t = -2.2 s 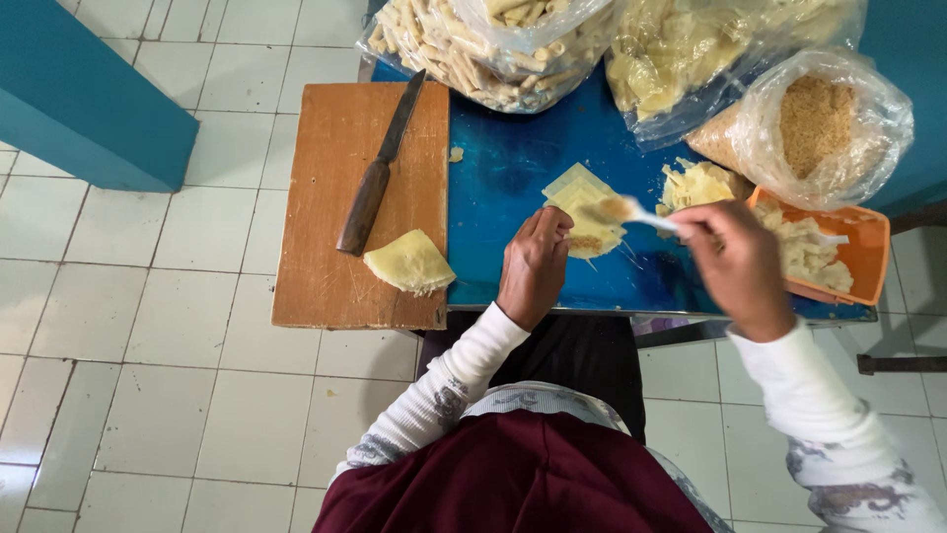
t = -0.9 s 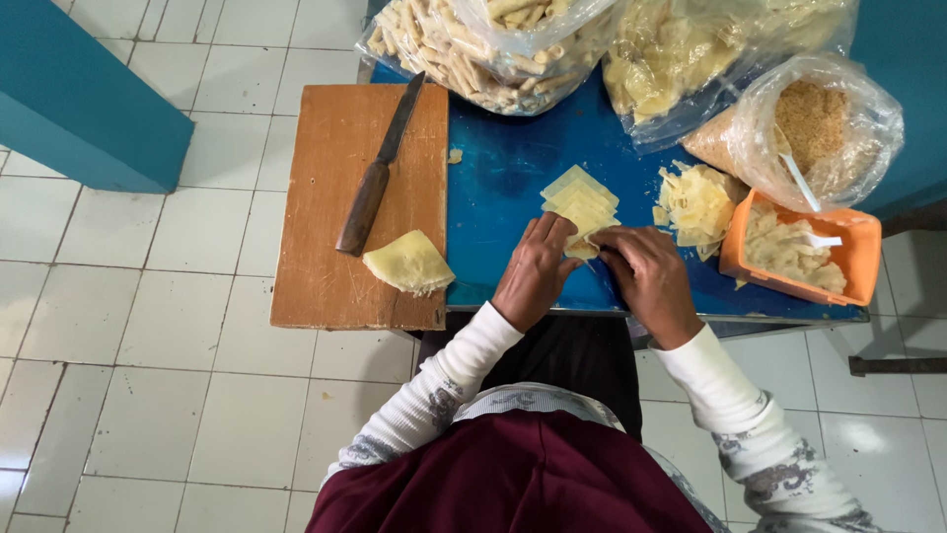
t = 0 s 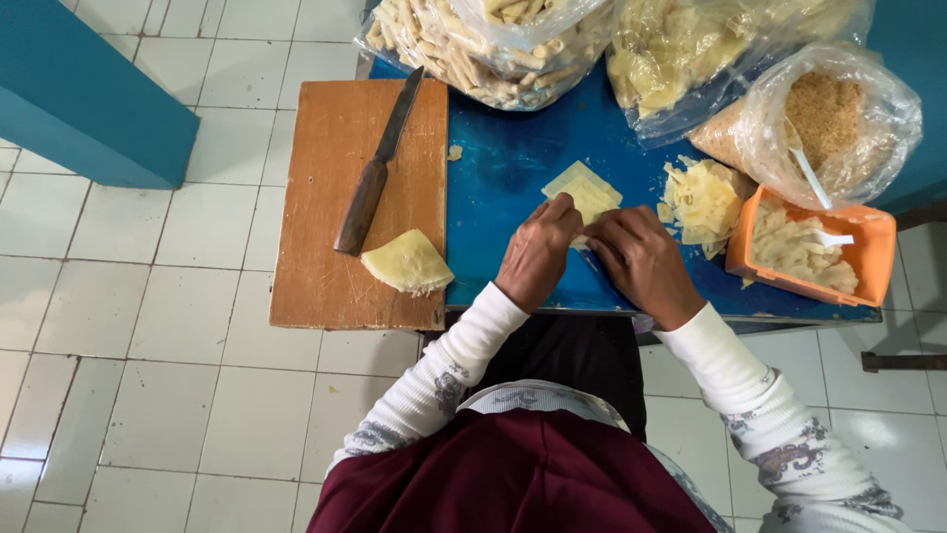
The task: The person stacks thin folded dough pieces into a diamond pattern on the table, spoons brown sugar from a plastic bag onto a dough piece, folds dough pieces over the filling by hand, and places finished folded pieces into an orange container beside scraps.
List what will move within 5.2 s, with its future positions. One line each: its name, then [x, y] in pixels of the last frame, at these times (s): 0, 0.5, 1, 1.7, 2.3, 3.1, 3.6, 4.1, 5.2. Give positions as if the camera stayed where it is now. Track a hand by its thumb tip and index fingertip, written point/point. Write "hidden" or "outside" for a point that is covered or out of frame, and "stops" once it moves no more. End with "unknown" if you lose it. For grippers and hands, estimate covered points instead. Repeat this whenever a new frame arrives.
thin yellow dough wrapper: [582, 238] [583, 237] [580, 234] [581, 210] [579, 194] [618, 133] [627, 78] hidden hidden
left hand: [571, 228]/[571, 229] [579, 235]/[573, 231] [573, 222]/[567, 224] [571, 252]/[571, 233] [567, 260]/[578, 234] [568, 259]/[580, 233] [567, 259]/[580, 233] [576, 258]/[579, 242] [565, 228]/[551, 219]
right hand: [594, 242]/[592, 230] [591, 238]/[594, 227] [588, 235]/[590, 223] [602, 219]/[579, 185] [582, 199]/[572, 167] [653, 136]/[637, 124] [652, 47]/[656, 51] outside [848, 194]/[844, 189]

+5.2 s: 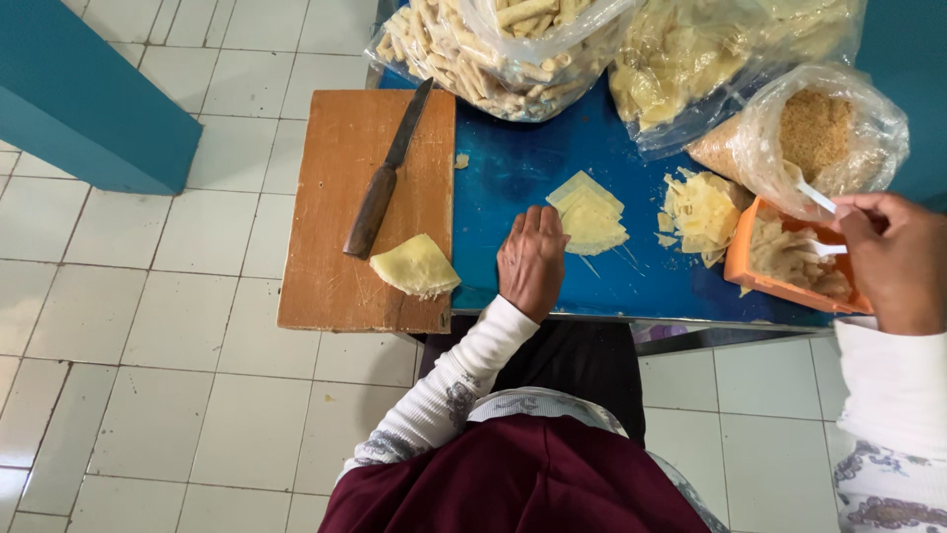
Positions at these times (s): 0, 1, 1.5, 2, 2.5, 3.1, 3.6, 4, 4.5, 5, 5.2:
white plastic spoon: [811, 192] [615, 228] [616, 229] [671, 192] [804, 187] stops
left hand: [566, 236]/[553, 227] [562, 231]/[558, 213] [557, 226]/[557, 208] [557, 238]/[559, 207] [583, 245]/[576, 211] [581, 255]/[581, 222] [580, 250]/[581, 222] [577, 246]/[581, 228] [580, 240]/[579, 232] [582, 241]/[577, 230] [580, 230]/[574, 227]
right hand: [840, 207]/[836, 203] [657, 229]/[657, 226] [655, 227]/[653, 227] [726, 211]/[729, 220] [708, 219]/[699, 213] [628, 236]/[624, 227] [626, 232]/[632, 232] [616, 244]/[604, 226] [601, 229]/[599, 224] [598, 240]/[598, 227] [593, 235]/[596, 224]

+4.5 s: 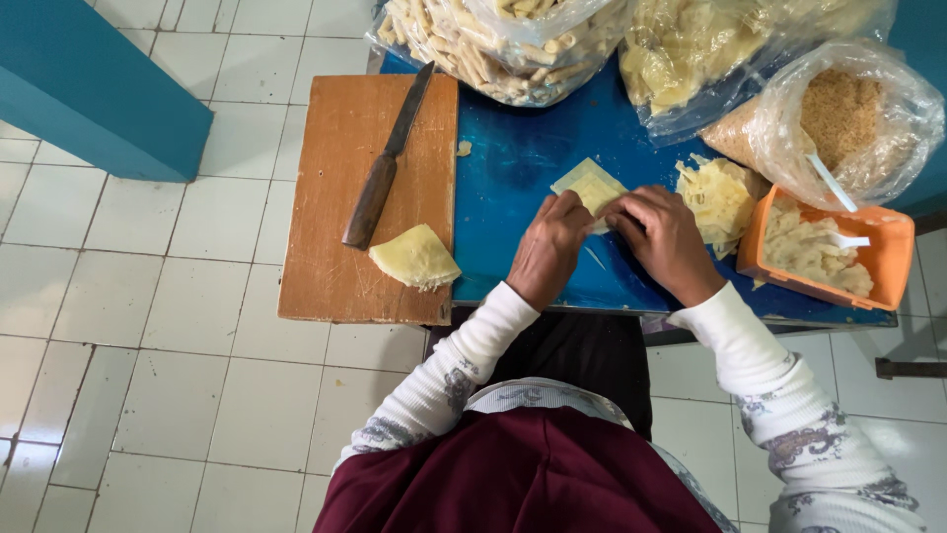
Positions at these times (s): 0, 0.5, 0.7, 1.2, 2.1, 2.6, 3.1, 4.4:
thin yellow dough wrapper: [599, 222] [594, 224] [594, 221] [592, 215] [585, 191] [658, 3] hidden hidden
left hand: [587, 230]/[586, 222] [589, 231]/[584, 220] [587, 220]/[580, 217] [579, 211]/[576, 213] [572, 248]/[586, 224] [570, 254]/[599, 225] [570, 255]/[595, 227] [578, 251]/[584, 231]
right hand: [609, 218]/[607, 214] [606, 229]/[605, 216] [600, 225]/[604, 213] [607, 224]/[600, 210] [594, 204]/[575, 161] [694, 17]/outside [667, 23]/[657, 15] [869, 26]/[840, 30]

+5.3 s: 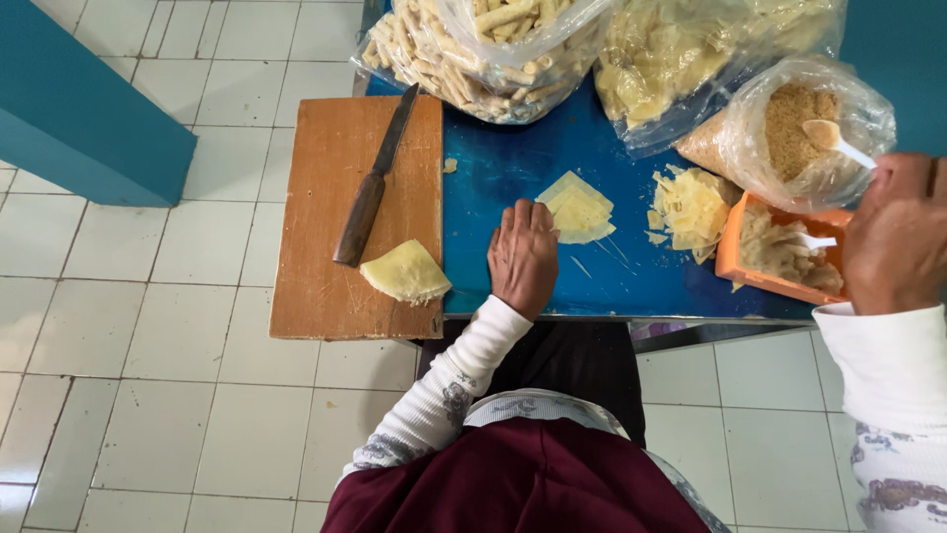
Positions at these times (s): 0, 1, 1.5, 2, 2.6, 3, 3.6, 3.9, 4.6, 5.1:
white plastic spoon: [839, 144] [821, 161] [823, 173] [769, 169] [603, 217] [610, 215] [623, 203] [775, 149] [791, 171] [791, 171]
left hand: [554, 233]/[544, 222] [550, 228]/[552, 217] [553, 230]/[552, 213] [553, 229]/[551, 211] [561, 226]/[557, 204] [557, 229]/[573, 208] [550, 226]/[547, 212] [550, 224]/[552, 218] [548, 229]/[543, 221] [557, 225]/[553, 222]
right hand: [885, 197]/[882, 192] [866, 213]/[854, 196] [864, 204]/[859, 188] [802, 185]/[797, 172] [644, 214]/[636, 210] [644, 212]/[635, 208] [667, 203]/[660, 194] [829, 173]/[815, 163] [613, 230]/[621, 217] [607, 221]/[603, 214]

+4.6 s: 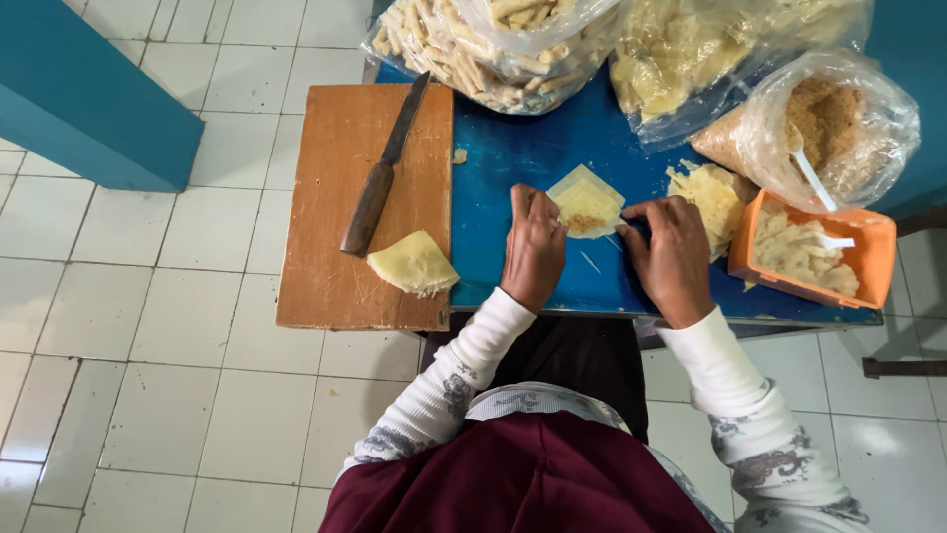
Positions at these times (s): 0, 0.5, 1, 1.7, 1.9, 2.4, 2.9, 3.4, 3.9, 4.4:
thin yellow dough wrapper: [587, 216] [588, 218] [587, 222] [587, 211] [585, 210] [588, 206] [586, 208] [582, 183] [593, 167] hidden
left hand: [556, 223]/[552, 215] [566, 220]/[562, 217] [588, 245]/[578, 219] [575, 209]/[571, 211] [579, 219]/[575, 210] [576, 205]/[574, 205] [569, 210]/[574, 202] [568, 210]/[560, 183] [568, 204]/[548, 183] [574, 184]/[573, 178]
right hand: [622, 225]/[631, 213] [617, 217]/[612, 209] [605, 222]/[605, 218] [594, 219]/[593, 211] [591, 216]/[594, 207] [595, 210]/[597, 201] [595, 213]/[592, 203] [607, 193]/[583, 162] [597, 171]/[594, 132] outside

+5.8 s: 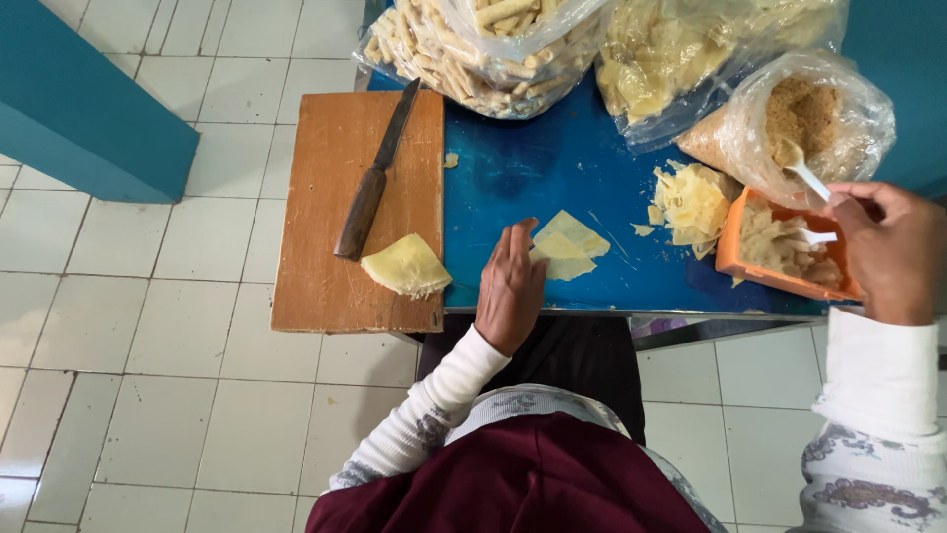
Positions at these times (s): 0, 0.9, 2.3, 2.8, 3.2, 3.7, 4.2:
white plastic spoon: [803, 172] [583, 256] [785, 152] stops
left hand: [539, 260]/[532, 221] [537, 266]/[523, 223] [527, 260]/[525, 238] [529, 260]/[525, 229] [542, 256]/[539, 225] [559, 286]/[553, 257] [541, 251]/[551, 246]
right hand: [837, 200]/[832, 192] [628, 265]/[623, 255] [779, 187]/[770, 182] [598, 268]/[605, 263] [585, 271]/[579, 258] [580, 267]/[579, 258] [573, 255]/[565, 246]

